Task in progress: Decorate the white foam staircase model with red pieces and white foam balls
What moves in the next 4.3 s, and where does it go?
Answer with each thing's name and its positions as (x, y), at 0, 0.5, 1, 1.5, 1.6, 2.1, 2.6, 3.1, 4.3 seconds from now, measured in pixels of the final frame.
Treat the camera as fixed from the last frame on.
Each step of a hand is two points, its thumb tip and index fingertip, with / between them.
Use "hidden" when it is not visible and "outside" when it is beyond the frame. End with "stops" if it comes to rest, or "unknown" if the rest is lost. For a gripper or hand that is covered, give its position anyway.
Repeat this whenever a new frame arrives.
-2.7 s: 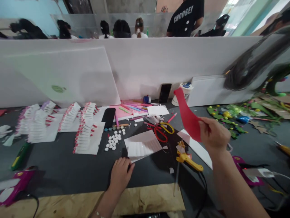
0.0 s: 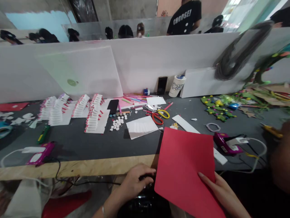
red paper sheet: (186, 170) (212, 168) (205, 170) (200, 171) (201, 171) (198, 157) (197, 123) (206, 118) (181, 182)
left hand: (153, 178)/(156, 173) (145, 151)/(143, 139) (145, 144)/(139, 134) (150, 142)/(142, 133) (150, 143)/(142, 133) (145, 146)/(141, 137) (142, 144)/(139, 135) (140, 148)/(137, 139) (152, 209)/(156, 207)
right hand: (198, 173)/(194, 169) (218, 175)/(215, 174) (211, 177)/(209, 174) (205, 180)/(204, 177) (204, 181)/(205, 178) (201, 161)/(201, 159) (197, 132)/(200, 129) (204, 127)/(208, 125) (199, 181)/(192, 174)

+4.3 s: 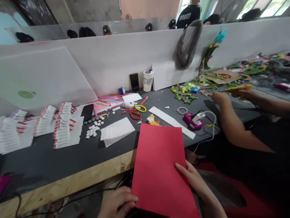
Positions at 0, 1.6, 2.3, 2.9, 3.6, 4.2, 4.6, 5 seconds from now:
red paper sheet: (161, 170) (143, 107) (89, 87) (99, 93) (101, 96) (106, 101) (108, 103) (111, 107)
red-handled scissors: (134, 113) (134, 113) (134, 113) (135, 114) (140, 109) stops
yellow-handled scissors: (140, 108) (140, 108) (140, 108) (138, 107) (148, 107) stops
left hand: (135, 207)/(140, 204) (117, 133)/(117, 137) (93, 112)/(93, 115) (98, 112)/(98, 114) (103, 113)/(103, 114) (106, 114)/(107, 113) (105, 113)/(107, 112) (107, 117)/(105, 115)
right hand: (175, 163)/(171, 158) (161, 113)/(159, 112) (127, 135)/(123, 123) (136, 112)/(137, 109) (127, 112)/(126, 112) (126, 115)/(125, 115) (123, 113)/(123, 110) (127, 112)/(125, 114)

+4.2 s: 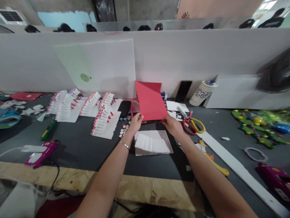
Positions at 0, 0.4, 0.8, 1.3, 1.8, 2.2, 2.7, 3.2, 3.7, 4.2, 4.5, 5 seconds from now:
red paper sheet: (150, 101) (152, 104) (151, 109) (154, 109) stops
left hand: (146, 115)/(146, 113) (147, 115)/(147, 113) (145, 118)/(142, 115) (150, 120)/(150, 121) (151, 119)/(154, 119) (153, 120)/(154, 120) (153, 121)/(152, 123) (153, 120)/(153, 122) (152, 119)/(153, 121) (154, 119)/(155, 120) stops
right hand: (165, 123)/(163, 122) (163, 120)/(164, 116) (167, 120)/(165, 121) (158, 122)/(157, 122) (156, 122)/(156, 123) (156, 120)/(154, 121) (156, 120)/(154, 121) (156, 120)/(154, 121) (155, 120)/(155, 121) (157, 118)/(156, 120) (157, 118)/(157, 121) (159, 118)/(158, 120)

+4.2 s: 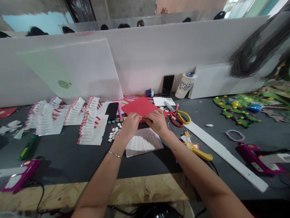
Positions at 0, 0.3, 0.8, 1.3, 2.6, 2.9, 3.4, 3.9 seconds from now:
red paper sheet: (142, 107) (141, 108) (140, 108) (138, 109) (136, 110) (135, 111) (131, 113) (130, 118)
right hand: (144, 118)/(143, 120) (143, 118)/(143, 120) (144, 117)/(145, 119) (144, 118)/(145, 119) (144, 119)/(146, 121) stops

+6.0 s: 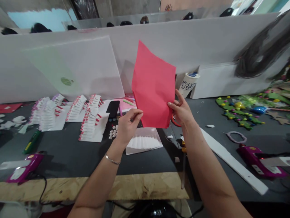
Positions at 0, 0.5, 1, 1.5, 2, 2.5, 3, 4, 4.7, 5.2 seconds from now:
red paper sheet: (153, 88) (152, 90) (149, 104) (155, 112) (162, 121) (151, 123) (148, 133) (133, 131) (103, 148) (96, 167)
yellow hot glue gun: (184, 145) (184, 145) (184, 145) (184, 145) (184, 145) (184, 145) (184, 145) (184, 145) (194, 148) (200, 151)
left hand: (141, 115)/(141, 113) (142, 117)/(138, 119) (145, 119)/(140, 122) (154, 120)/(150, 124) (151, 129)/(149, 133) (125, 128)/(124, 131) (140, 140)/(138, 140) (119, 135)/(117, 131) (92, 162)/(84, 165) (82, 191)/(73, 192)
right hand: (167, 103)/(174, 90) (168, 102)/(178, 85) (172, 99)/(177, 87) (171, 131)/(169, 129) (171, 143)/(177, 155) (168, 148)/(176, 161) (159, 152)/(163, 159) (171, 141)/(166, 137) (204, 155)/(199, 155) (153, 155)/(146, 137)

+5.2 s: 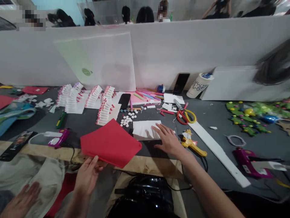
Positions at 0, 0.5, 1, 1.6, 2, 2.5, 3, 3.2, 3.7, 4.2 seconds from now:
red paper sheet: (111, 144) (126, 134) (145, 122) (148, 125) (147, 128) (148, 126) (146, 126) (146, 127) (146, 127) (148, 128)
white foam staircase model: (147, 130) (148, 119) (153, 115) (158, 111) stops
right hand: (156, 143)/(152, 128) (153, 130)/(155, 116) unknown

